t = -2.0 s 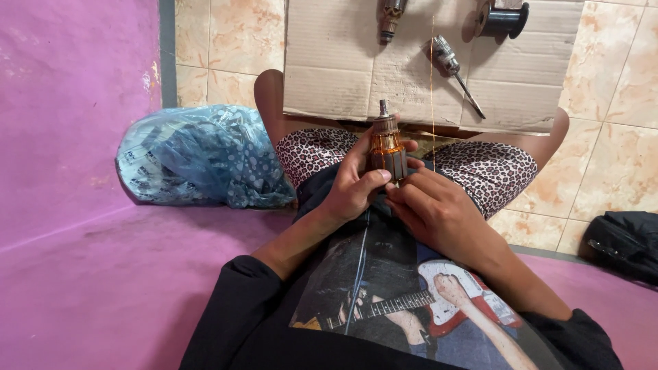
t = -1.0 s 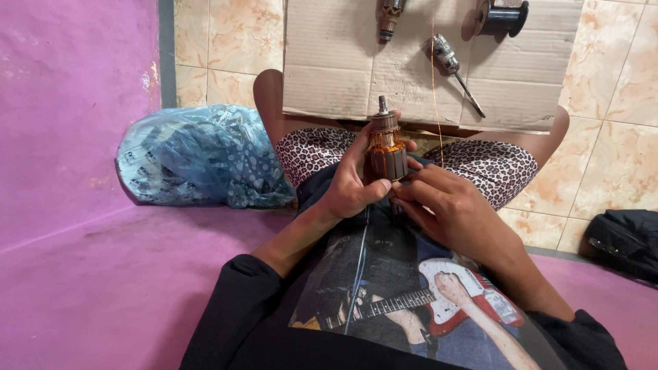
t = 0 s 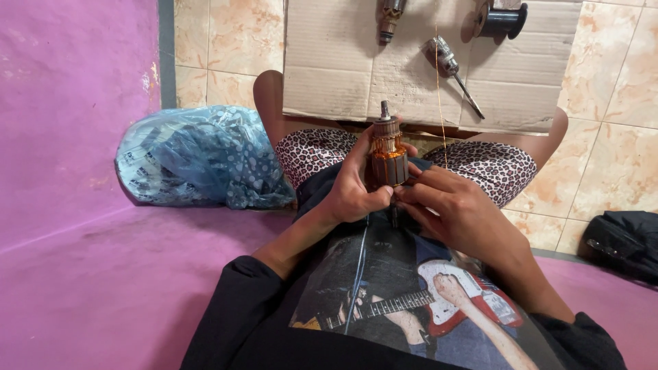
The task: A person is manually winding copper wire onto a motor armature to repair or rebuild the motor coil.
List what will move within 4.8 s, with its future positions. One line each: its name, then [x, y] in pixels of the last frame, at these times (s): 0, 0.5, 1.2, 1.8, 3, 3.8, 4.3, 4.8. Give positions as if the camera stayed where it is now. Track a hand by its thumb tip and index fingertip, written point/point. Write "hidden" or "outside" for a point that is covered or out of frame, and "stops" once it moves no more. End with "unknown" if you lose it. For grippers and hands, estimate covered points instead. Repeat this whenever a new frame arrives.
motor armature with bright copper windings: [389, 160] [389, 161] [393, 169] [398, 175] [403, 176] [396, 166] [389, 154] [384, 154]
thin copper wire strand: [441, 113] [446, 113] [444, 108] [443, 109] [444, 100] [441, 76] [447, 87] [452, 98]
left hand: [395, 192]/[393, 117] [397, 191]/[395, 119] [402, 203]/[404, 124] [400, 207]/[408, 129] [391, 208]/[418, 127] [389, 192]/[408, 125] [391, 157]/[404, 113] [395, 156]/[398, 108]
right hand: [404, 204]/[408, 204] [411, 194]/[417, 192] [411, 188]/[418, 188] [418, 188]/[425, 187] [428, 168]/[442, 161] [422, 147]/[435, 149] [423, 154]/[428, 151] [427, 151]/[422, 149]

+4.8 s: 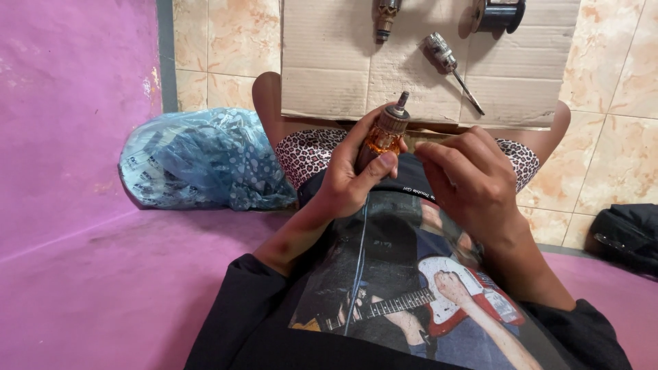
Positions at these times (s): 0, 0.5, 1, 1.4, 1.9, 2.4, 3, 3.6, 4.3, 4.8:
motor armature with bright copper windings: [381, 151] [381, 143] [379, 134] [379, 132] [382, 132] [386, 129] [388, 137] [387, 135] stops
thin copper wire strand: [448, 92] [452, 110] [449, 117] [444, 127] [443, 129] [441, 128] [438, 130] [445, 126] [455, 123] [463, 118]
left hand: [392, 153]/[394, 104] [385, 140]/[390, 95] [373, 132]/[384, 87] [365, 121]/[372, 85] [385, 133]/[390, 109] [366, 117]/[400, 100] [356, 120]/[408, 103] [365, 129]/[395, 101] [395, 161]/[375, 66] [397, 159]/[381, 74]
right hand: [424, 147]/[419, 146] [415, 154]/[406, 145] [406, 167]/[396, 156] [398, 171]/[390, 161] [393, 167]/[395, 166] [385, 175]/[384, 162] [382, 186]/[379, 169] [392, 182]/[388, 165] [399, 167]/[399, 158] [408, 162]/[408, 159]

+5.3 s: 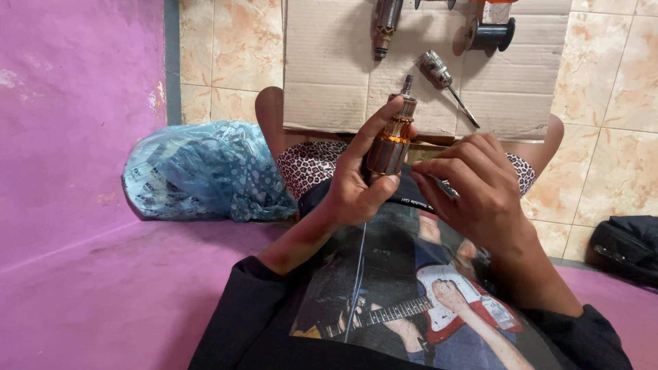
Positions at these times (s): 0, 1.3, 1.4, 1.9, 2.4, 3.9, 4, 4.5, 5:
motor armature with bright copper windings: [390, 150] [400, 162] [402, 164] [406, 170] [408, 171] [408, 179] [409, 180] [412, 181] [403, 169]
thin copper wire strand: [463, 113] [478, 99] [480, 99] [486, 91] [488, 90] [491, 97] [492, 97] [492, 100] [481, 104]
left hand: [399, 176]/[395, 99] [394, 201]/[406, 113] [396, 202]/[410, 124] [401, 207]/[415, 131] [404, 210]/[414, 131] [419, 216]/[411, 139] [417, 218]/[409, 140] [422, 223]/[412, 142] [405, 193]/[402, 118]
right hand: [413, 166]/[420, 163] [421, 156]/[441, 164] [427, 156]/[447, 163] [438, 150]/[460, 154] [444, 146]/[462, 150] [449, 143]/[472, 151] [447, 143]/[471, 151] [446, 142]/[472, 159] [434, 145]/[453, 153]

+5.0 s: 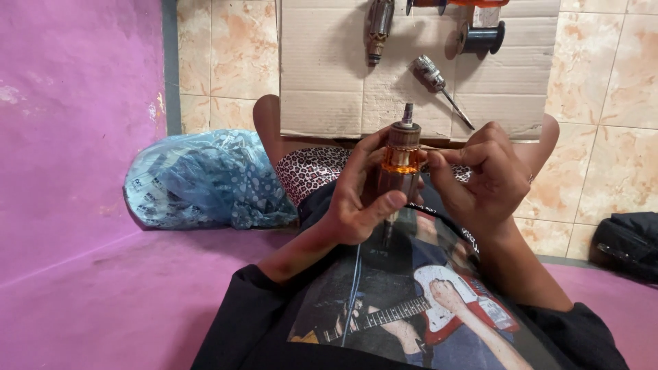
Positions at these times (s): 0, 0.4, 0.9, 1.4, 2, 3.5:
motor armature with bright copper windings: [398, 175] [389, 165] [385, 164] [382, 165] [381, 162] [377, 146]
thin copper wire strand: [473, 108] [459, 128] [451, 140] [444, 145] [442, 147] [448, 144]
left hand: [400, 198]/[395, 124] [378, 171]/[392, 119] [380, 174]/[382, 110] [369, 173]/[380, 113] [370, 174]/[381, 116] [365, 137]/[385, 119]
right hand: [428, 150]/[447, 157] [410, 171]/[425, 172] [401, 184]/[410, 183] [393, 195]/[399, 192] [391, 195]/[398, 194] [383, 190]/[391, 179]

